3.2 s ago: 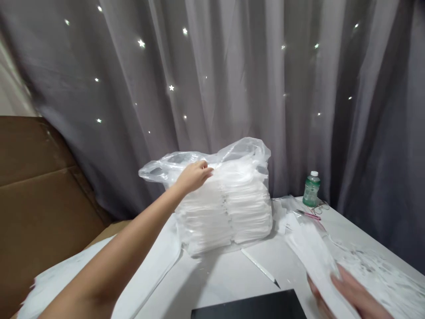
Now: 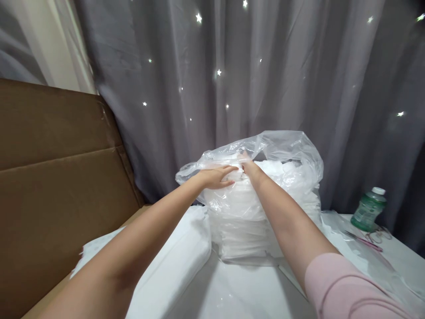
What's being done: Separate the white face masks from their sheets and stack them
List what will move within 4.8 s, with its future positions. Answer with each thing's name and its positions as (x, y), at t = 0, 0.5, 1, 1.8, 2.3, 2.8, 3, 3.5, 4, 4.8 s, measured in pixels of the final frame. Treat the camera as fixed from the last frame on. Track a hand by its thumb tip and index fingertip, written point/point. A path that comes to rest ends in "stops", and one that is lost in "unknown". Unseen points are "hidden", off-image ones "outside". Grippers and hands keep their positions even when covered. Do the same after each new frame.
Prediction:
large clear plastic bag of masks: (259, 199) (258, 199) (261, 199) (262, 192) (278, 198) stops
white patterned mask sheet: hidden hidden hidden hidden hidden (174, 257) (177, 275) outside outside outside
white craft knife: (304, 288) (304, 288) (304, 288) (304, 288) (304, 288) (304, 288) (304, 283) (320, 264) outside outside
left hand: (235, 182)/(238, 168) (234, 185)/(237, 168) (221, 205)/(224, 177) (243, 153)/(236, 145) (221, 189)/(216, 185) (181, 286)/(181, 290) (183, 259)/(181, 259) (320, 201)/(280, 200) (245, 297)/(236, 288) outside

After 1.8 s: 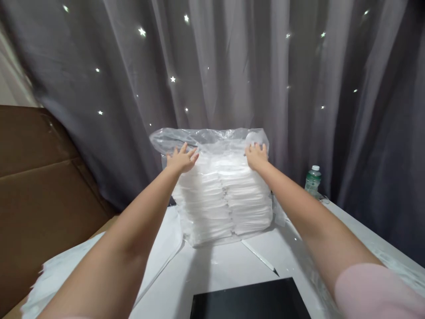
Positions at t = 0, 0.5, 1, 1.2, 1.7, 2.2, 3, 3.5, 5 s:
white patterned mask sheet: hidden hidden (141, 258) (142, 271) (158, 292) outside outside outside outside
white craft knife: (260, 258) (260, 258) (260, 258) (261, 254) (272, 236) (333, 311) outside outside outside
left hand: (200, 155)/(196, 149) (180, 189)/(179, 187) (148, 281)/(150, 286) (146, 255)/(147, 258) (205, 182)/(194, 187) (200, 272)/(195, 268) (192, 298)/(186, 303) (195, 308)/(192, 318) outside

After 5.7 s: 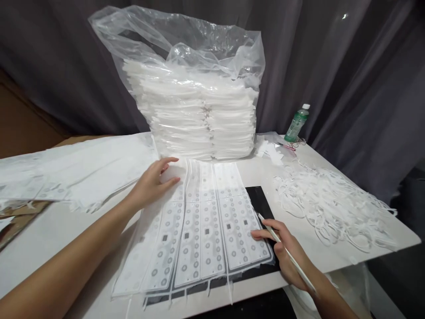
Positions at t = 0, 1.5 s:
white patterned mask sheet: (203, 222) (208, 239)
white craft knife: (288, 253) (302, 259)
left hand: (179, 176)/(176, 161) (227, 187)/(232, 178)
right hand: (277, 244)/(260, 224) (278, 231)/(272, 237)

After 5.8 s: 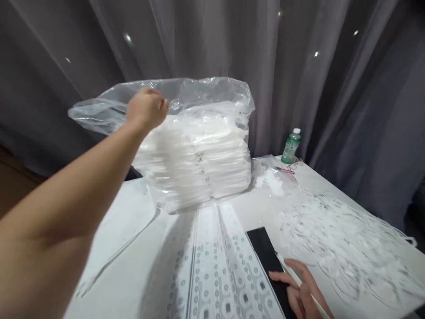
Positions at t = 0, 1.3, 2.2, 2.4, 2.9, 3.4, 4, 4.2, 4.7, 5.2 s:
white patterned mask sheet: (211, 261) (216, 289) (209, 271) (209, 271) (209, 271) (209, 271) (209, 271) (209, 271) (209, 271) (222, 278)
white craft knife: (302, 286) outside outside outside outside outside outside outside outside outside
left hand: (168, 101)/(163, 103) (210, 246)/(207, 230) outside outside outside outside outside/(269, 295) outside/(269, 294) outside/(271, 296) (266, 302)/(274, 272)
right hand: (304, 276)/(282, 265) (293, 311)/(278, 279) outside outside outside outside outside outside outside outside

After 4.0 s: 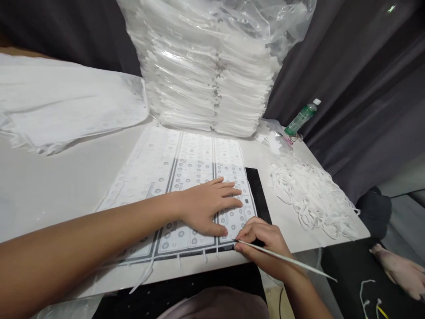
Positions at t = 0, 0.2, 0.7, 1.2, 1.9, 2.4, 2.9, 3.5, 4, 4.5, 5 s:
white patterned mask sheet: (189, 179) (189, 179) (189, 179) (200, 188) (202, 191) (200, 190) (200, 195) (202, 200) stops
white craft knife: (286, 258) (284, 258) (271, 274) (271, 262) (275, 260) (253, 279) (251, 266) (229, 288) (216, 276) (212, 282) (200, 292)
left hand: (223, 235)/(242, 207) (224, 236)/(242, 206) (227, 240)/(245, 207) (241, 207)/(252, 194) (211, 227)/(228, 189) (206, 242)/(226, 191) (192, 249)/(221, 198) (179, 259)/(217, 198) (151, 255)/(205, 193) (155, 250)/(205, 196) (157, 248)/(205, 198)
right hand: (236, 245)/(243, 251) (236, 245)/(244, 251) (249, 237)/(248, 241) (223, 249)/(230, 250) (225, 250)/(234, 254) (236, 239)/(232, 244) (197, 257)/(205, 265) (198, 260)/(199, 274) (161, 268)/(167, 274) (158, 274)/(165, 285) (156, 279)/(161, 291)

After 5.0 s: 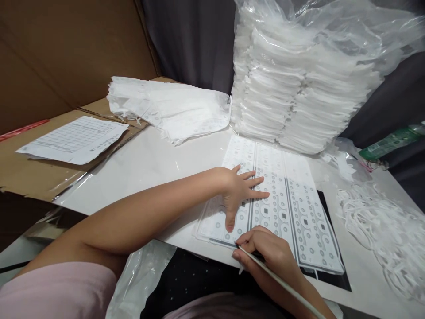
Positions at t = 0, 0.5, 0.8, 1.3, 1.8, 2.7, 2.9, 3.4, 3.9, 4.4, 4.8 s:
white craft knife: (279, 280) (260, 286) (299, 278) (293, 276) (263, 286) (311, 265) (285, 281) (276, 286) (269, 303) (271, 285) (282, 281)
left hand: (231, 226)/(269, 198) (228, 229)/(269, 197) (228, 231)/(268, 195) (213, 229)/(254, 188) (210, 229)/(254, 187) (226, 239)/(246, 220) (230, 246)/(265, 209) (228, 243)/(266, 203) (227, 244)/(266, 205) (227, 243)/(266, 203) (230, 237)/(258, 214)
right hand: (239, 250)/(245, 262) (243, 244)/(239, 250) (247, 242)/(252, 250) (239, 251)/(248, 259) (243, 246)/(238, 251) (261, 231)/(265, 240) (246, 252)/(252, 254) (244, 247)/(236, 256) (241, 257)/(238, 267) (246, 246)/(236, 252) (248, 253)/(253, 261)

